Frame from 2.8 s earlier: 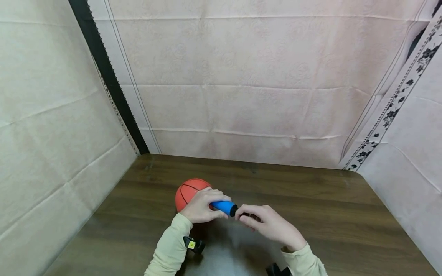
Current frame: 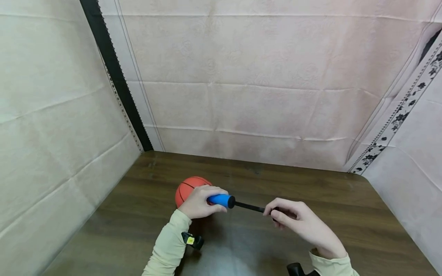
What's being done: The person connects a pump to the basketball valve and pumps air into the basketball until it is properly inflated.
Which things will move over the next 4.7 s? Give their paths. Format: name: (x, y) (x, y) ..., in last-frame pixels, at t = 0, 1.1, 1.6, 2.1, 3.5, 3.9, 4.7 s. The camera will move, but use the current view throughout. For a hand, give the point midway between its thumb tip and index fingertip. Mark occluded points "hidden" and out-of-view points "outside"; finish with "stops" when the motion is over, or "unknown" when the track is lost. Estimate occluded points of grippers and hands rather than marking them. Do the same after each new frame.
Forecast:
blue hand pump with black handle: (224, 201) (225, 200) (221, 199) (232, 207) (233, 205) (232, 205) (228, 204)
left hand: (227, 203) (227, 204) (224, 203) (238, 211) (237, 209) (237, 209) (233, 208)
right hand: (267, 215) (263, 215) (264, 216) (245, 214) (251, 212) stops

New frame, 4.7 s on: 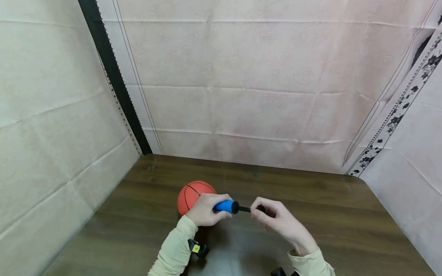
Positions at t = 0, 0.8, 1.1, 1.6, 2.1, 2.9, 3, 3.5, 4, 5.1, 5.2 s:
right hand: (251, 214) (254, 209) (243, 214) (255, 207) (251, 213) (247, 211) (256, 209) (240, 213) (252, 201) (254, 205) (260, 204)

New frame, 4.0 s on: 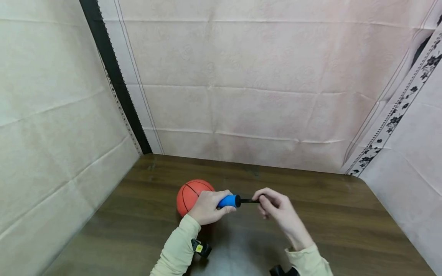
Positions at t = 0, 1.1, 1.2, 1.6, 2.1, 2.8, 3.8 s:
blue hand pump with black handle: (229, 201) (228, 202) (226, 201) (228, 200) (235, 201) (240, 206) hidden
left hand: (234, 205) (233, 205) (231, 204) (233, 203) (241, 204) (216, 200) unknown
right hand: (254, 200) (255, 204) (262, 202) (252, 199) (239, 200) (245, 207) unknown

